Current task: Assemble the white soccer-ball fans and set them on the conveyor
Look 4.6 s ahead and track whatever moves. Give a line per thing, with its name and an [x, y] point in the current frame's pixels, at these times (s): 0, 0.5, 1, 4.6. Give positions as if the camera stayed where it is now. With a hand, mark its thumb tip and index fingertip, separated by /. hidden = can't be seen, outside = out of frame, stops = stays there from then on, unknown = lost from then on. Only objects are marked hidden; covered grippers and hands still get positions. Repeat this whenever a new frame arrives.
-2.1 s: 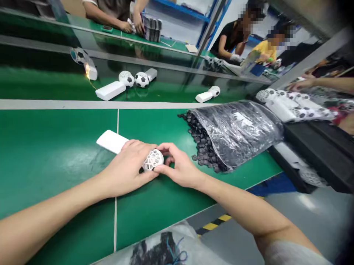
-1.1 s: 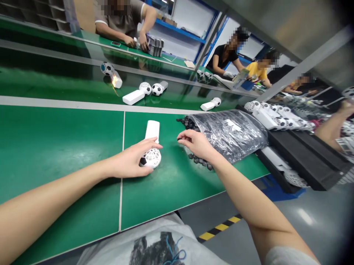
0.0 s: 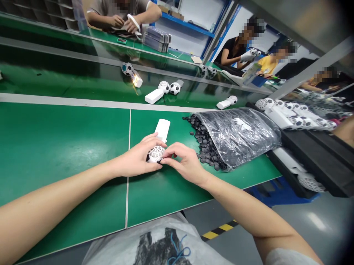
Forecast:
white soccer-ball fan: [159, 141] [159, 140] [150, 134] [170, 75]
white soccer-ball fan: hidden outside outside [74, 87]
left hand: [161, 164]/[167, 151] [161, 163]/[166, 149] [147, 154]/[156, 139] [89, 89]/[83, 84]
right hand: [162, 160]/[163, 160] [161, 159]/[165, 159] [191, 143]/[192, 139] [180, 153]/[175, 149]

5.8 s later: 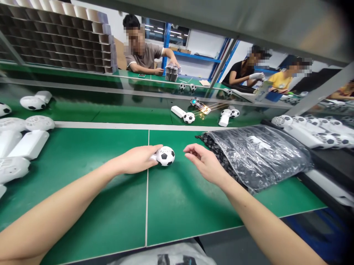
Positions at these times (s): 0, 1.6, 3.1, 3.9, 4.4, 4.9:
white soccer-ball fan: [161, 156] [143, 112] stops
white soccer-ball fan: [34, 137] [54, 132] [171, 165] [163, 156] [163, 155] [157, 148]
small black plastic patch: hidden hidden hidden [189, 164] [175, 168] hidden
left hand: [157, 162]/[164, 148] [77, 129]/[66, 118] [180, 170]/[181, 153] [165, 168]/[177, 152] [179, 173]/[176, 155] [168, 169]/[167, 150]
right hand: [188, 154]/[184, 153] [182, 168]/[181, 168] [178, 166]/[182, 154] [192, 162]/[190, 162] [176, 169]/[180, 166] [175, 176]/[174, 171]

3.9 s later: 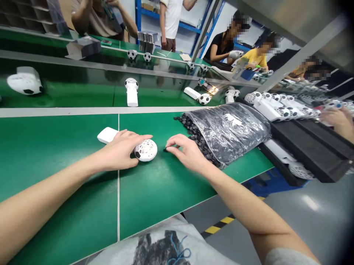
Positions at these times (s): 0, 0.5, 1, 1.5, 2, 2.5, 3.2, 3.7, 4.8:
white soccer-ball fan: [132, 145] [130, 144] [122, 137] [138, 142] [141, 143] [142, 143] [141, 140] [145, 143] [145, 142]
small black plastic patch: [165, 149] [149, 156] hidden hidden hidden hidden hidden hidden hidden
small black plastic patch: hidden hidden [152, 160] [157, 156] [159, 156] [156, 156] [146, 159] hidden hidden
left hand: [139, 157]/[152, 138] [154, 161]/[151, 141] [142, 158]/[142, 137] [145, 167]/[154, 143] [141, 166]/[155, 149] [150, 168]/[155, 150] [149, 163]/[153, 155] [153, 164]/[153, 149] [141, 155]/[142, 142]
right hand: [168, 147]/[167, 147] [150, 157]/[154, 153] [151, 163]/[150, 158] [158, 158]/[154, 156] [161, 155]/[157, 154] [157, 156]/[157, 157] [147, 158]/[155, 157] [157, 147]/[161, 149] [140, 151]/[141, 152]

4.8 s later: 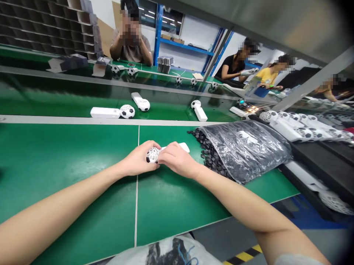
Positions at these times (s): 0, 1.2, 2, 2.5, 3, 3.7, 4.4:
white soccer-ball fan: [165, 152] [76, 97] [105, 102] stops
white soccer-ball fan: hidden outside [173, 92] [156, 153] [153, 166] [155, 168] [146, 159]
small black plastic patch: hidden hidden hidden [199, 157] [179, 171] hidden hidden
left hand: [159, 164]/[160, 152] [87, 101]/[80, 96] [173, 102]/[172, 93] [174, 171]/[170, 147] [169, 172]/[164, 154] [172, 173]/[168, 157] [154, 163]/[166, 149]

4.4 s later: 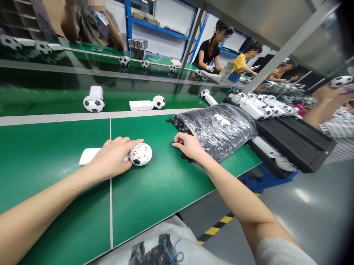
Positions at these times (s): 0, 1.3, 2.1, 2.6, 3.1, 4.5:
white soccer-ball fan: [122, 155] [127, 152] [136, 149] [135, 147] [141, 148] [146, 151]
left hand: [130, 158]/[143, 142] [147, 168]/[147, 147] [136, 172]/[149, 153] [148, 169]/[150, 157] [144, 170]/[151, 157] [138, 169]/[145, 154]
right hand: [173, 145]/[174, 145] [163, 151]/[165, 150] [159, 160]/[156, 161] [145, 166]/[150, 164] [174, 147]/[173, 146] [142, 163]/[140, 165]

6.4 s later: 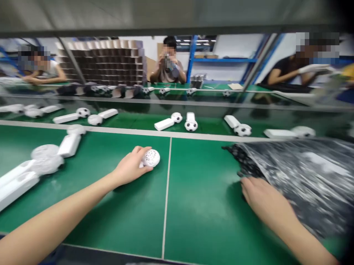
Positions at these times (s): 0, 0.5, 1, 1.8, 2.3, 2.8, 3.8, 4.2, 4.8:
white soccer-ball fan: [144, 162] [194, 172] [194, 172] [197, 173] [189, 172] [189, 171] [194, 170] [198, 169] [198, 169]
left hand: [152, 166]/[151, 149] [201, 183]/[203, 161] [202, 181]/[202, 163] [205, 184]/[202, 164] [202, 193]/[205, 170] [206, 193]/[204, 174] [200, 197]/[206, 177] [191, 190]/[203, 174] [196, 194]/[204, 178]
right hand: [244, 187]/[243, 190] [211, 181]/[208, 182] [201, 181]/[210, 173] [238, 174]/[236, 175] [210, 189]/[208, 190] [206, 191]/[211, 192] [243, 167]/[241, 169] [248, 170]/[241, 171] [204, 188]/[203, 188]

